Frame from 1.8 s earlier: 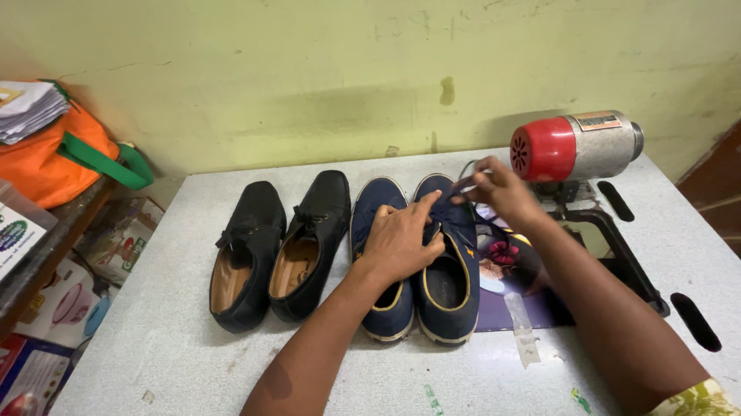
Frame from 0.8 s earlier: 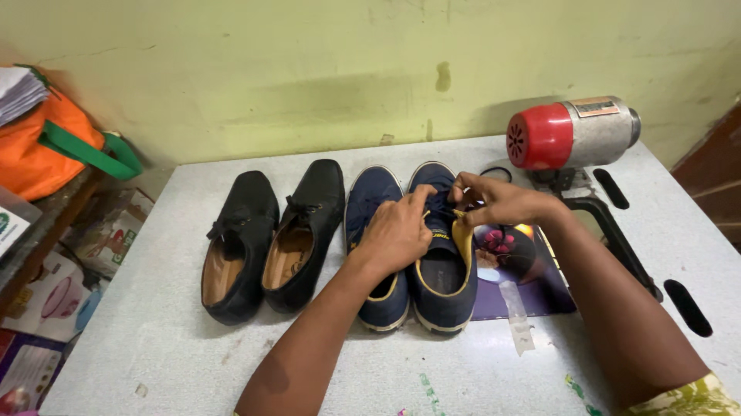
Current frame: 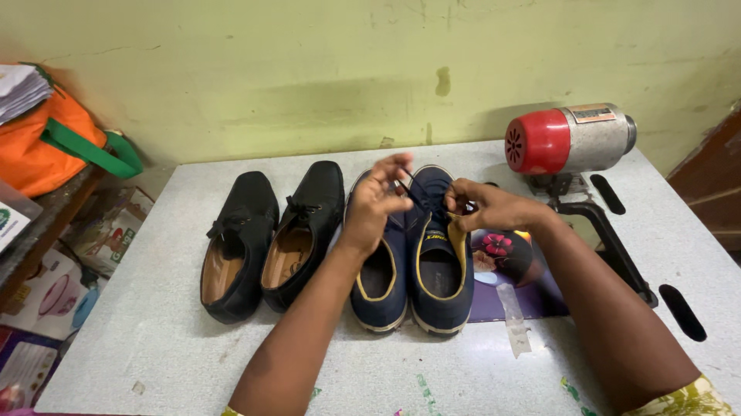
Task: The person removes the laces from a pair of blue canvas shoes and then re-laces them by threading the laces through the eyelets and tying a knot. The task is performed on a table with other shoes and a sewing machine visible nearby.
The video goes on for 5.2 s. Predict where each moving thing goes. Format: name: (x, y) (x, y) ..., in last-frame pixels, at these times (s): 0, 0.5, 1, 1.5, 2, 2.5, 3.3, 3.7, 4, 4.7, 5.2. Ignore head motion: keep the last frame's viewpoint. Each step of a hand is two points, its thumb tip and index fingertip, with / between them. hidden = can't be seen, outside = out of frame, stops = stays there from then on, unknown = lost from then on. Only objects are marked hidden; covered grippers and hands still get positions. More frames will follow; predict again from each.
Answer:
navy shoelace: (419, 196) (400, 206) (429, 208) (403, 189) (423, 210) (435, 207) (436, 210) (437, 206) (441, 198) (458, 191) (432, 194)
left hand: (409, 204)/(411, 159) (342, 166)/(333, 150) (422, 218)/(420, 210) (379, 172)/(374, 163) (353, 182)/(331, 147) (415, 229)/(425, 184) (422, 235)/(440, 221) (425, 231)/(449, 193) (426, 233)/(453, 189) (434, 213)/(428, 204) (424, 189)/(428, 184)
right hand: (459, 229)/(450, 208) (457, 229)/(452, 213) (459, 229)/(453, 214) (457, 230)/(453, 215) (454, 233)/(455, 216) (461, 236)/(454, 213) (461, 235)/(448, 207) (458, 234)/(440, 201) (437, 212)/(433, 203) (468, 158)/(471, 157) (431, 214)/(439, 195)

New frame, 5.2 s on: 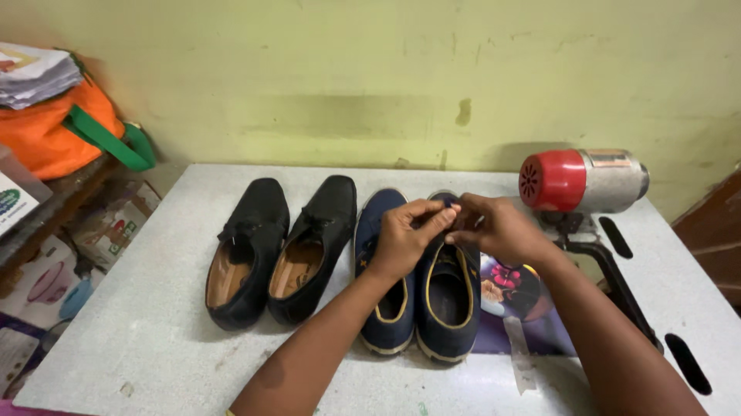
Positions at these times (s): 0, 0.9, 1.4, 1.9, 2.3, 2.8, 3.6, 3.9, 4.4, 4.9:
navy shoelace: (453, 220) (452, 226) (488, 245) (465, 236) (457, 225) (437, 222) (437, 229) (449, 232) (450, 234) (377, 189)
left hand: (449, 214)/(453, 209) (450, 212)/(459, 206) (440, 242)/(454, 230) (441, 252)/(455, 229) (434, 258)/(452, 234) (432, 237)/(431, 204) (403, 211)/(424, 178) (450, 235)/(453, 229) (448, 235)/(446, 233) (375, 174)/(379, 167)
right hand: (451, 239)/(460, 221) (455, 232)/(445, 222) (556, 220)/(562, 220) (459, 270)/(461, 222) (481, 262)/(472, 231) (476, 266)/(465, 230) (473, 266)/(462, 225) stops

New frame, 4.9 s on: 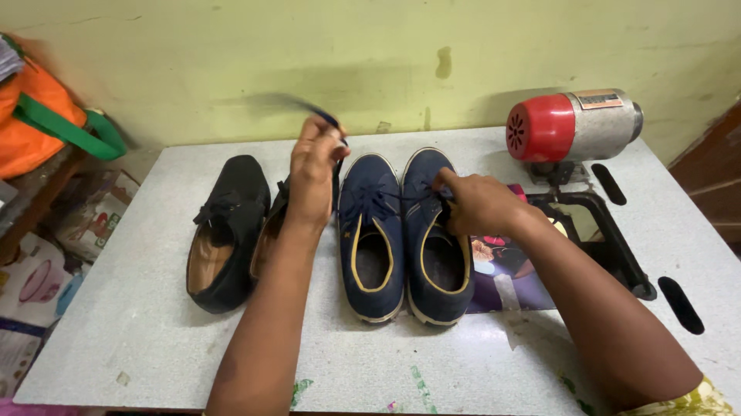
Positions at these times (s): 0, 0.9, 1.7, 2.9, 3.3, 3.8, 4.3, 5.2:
navy shoelace: (343, 156) (423, 197) (426, 195) (463, 152) (436, 199) (481, 197) (443, 166) (428, 198)
left hand: (338, 140)/(342, 131) (398, 213)/(410, 166) (416, 214)/(419, 165) (421, 221)/(424, 183) (421, 221)/(415, 187) (412, 209)/(410, 182) (412, 209)/(412, 181) (414, 209)/(410, 193)
right hand: (450, 228)/(437, 186) (455, 218)/(440, 179) (424, 215)/(427, 198) (457, 150)/(498, 94) (433, 206)/(432, 194) (418, 201)/(423, 195) (464, 149)/(472, 147) (427, 202)/(425, 199)

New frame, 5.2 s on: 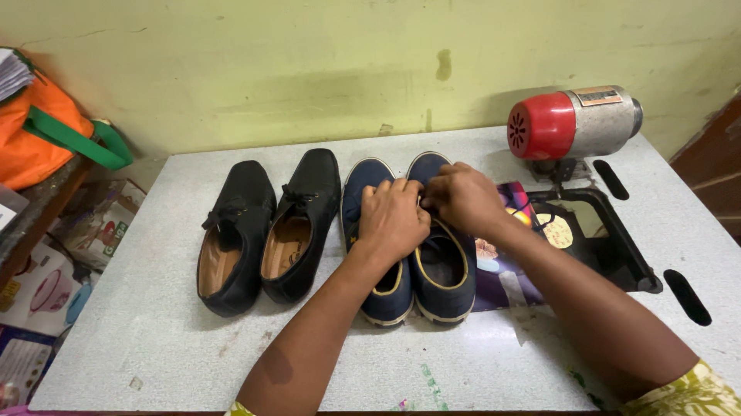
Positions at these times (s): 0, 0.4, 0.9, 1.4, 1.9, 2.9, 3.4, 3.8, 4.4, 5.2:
blue canvas shoe with yellow trim: (441, 239) (440, 238) (442, 239) (440, 241) (443, 238) (438, 237) (468, 210) (442, 211) (412, 245) (421, 248)
blue canvas shoe with yellow trim: (375, 242) (375, 242) (375, 242) (375, 242) (375, 242) (375, 242) (385, 220) (389, 197) (350, 190) (350, 190)
navy shoelace: (433, 199) (449, 194) (465, 202) (504, 195) (442, 170) (445, 162) (445, 162) (445, 162) (445, 162) (413, 198)
left hand: (420, 209)/(415, 194) (414, 209)/(414, 198) (418, 210)/(415, 197) (421, 206)/(416, 199) (417, 205)/(414, 193) (363, 239)/(354, 225) (373, 185)/(398, 166) (381, 168)/(396, 154) (377, 190)/(384, 179) (398, 208)/(394, 208)
right hand: (433, 202)/(430, 199) (444, 201)/(445, 198) (470, 188)/(461, 174) (433, 201)/(432, 194) (461, 157)/(462, 156) (451, 233)/(445, 187) (497, 193)/(471, 143) (468, 220)/(466, 161) (453, 238)/(432, 202) (426, 197)/(419, 191)

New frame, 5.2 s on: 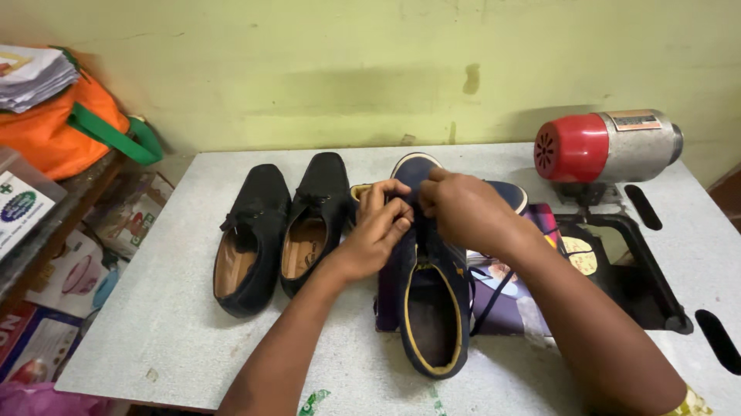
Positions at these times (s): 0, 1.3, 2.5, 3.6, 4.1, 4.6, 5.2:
navy shoelace: (424, 215) (439, 225) (418, 215) (418, 217) (395, 219) (408, 222) (333, 229)
left hand: (410, 222)/(406, 221) (406, 219)/(402, 212) (418, 223)/(410, 189) (409, 216)/(415, 208) (373, 185)/(367, 182) (402, 202)/(398, 197) (308, 186)/(300, 178)
right hand: (438, 213)/(432, 207) (442, 226)/(440, 210) (427, 214)/(450, 237) (430, 230)/(443, 238) (431, 231)/(445, 240) (431, 231)/(449, 240) (438, 218)/(434, 218)

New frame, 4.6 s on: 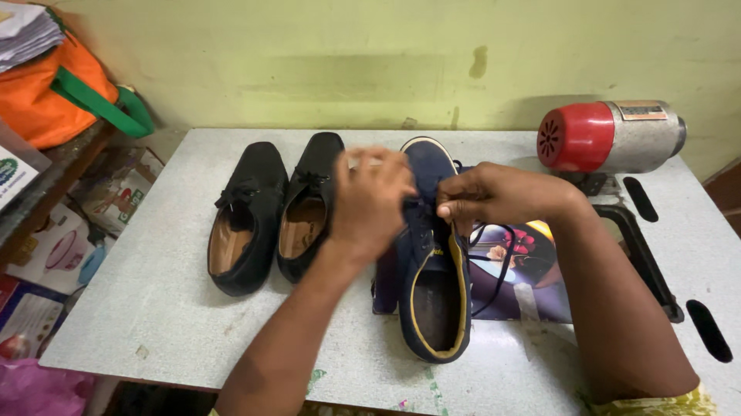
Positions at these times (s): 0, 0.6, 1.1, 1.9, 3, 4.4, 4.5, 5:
navy shoelace: (417, 203) (337, 210) (423, 201) (414, 201) (374, 175) (346, 200) (343, 198) (338, 194)
left hand: (409, 183)/(405, 179) (311, 165)/(303, 157) (429, 211)/(429, 194) (414, 184)/(412, 177) (354, 141)/(353, 142) (291, 158)/(292, 155) (290, 164)/(290, 159) (427, 195)/(423, 188)
right hand: (439, 214)/(456, 223) (446, 200)/(441, 201) (452, 216)/(460, 202) (455, 220)/(441, 191) (451, 215)/(438, 187) (459, 213)/(443, 189) stops

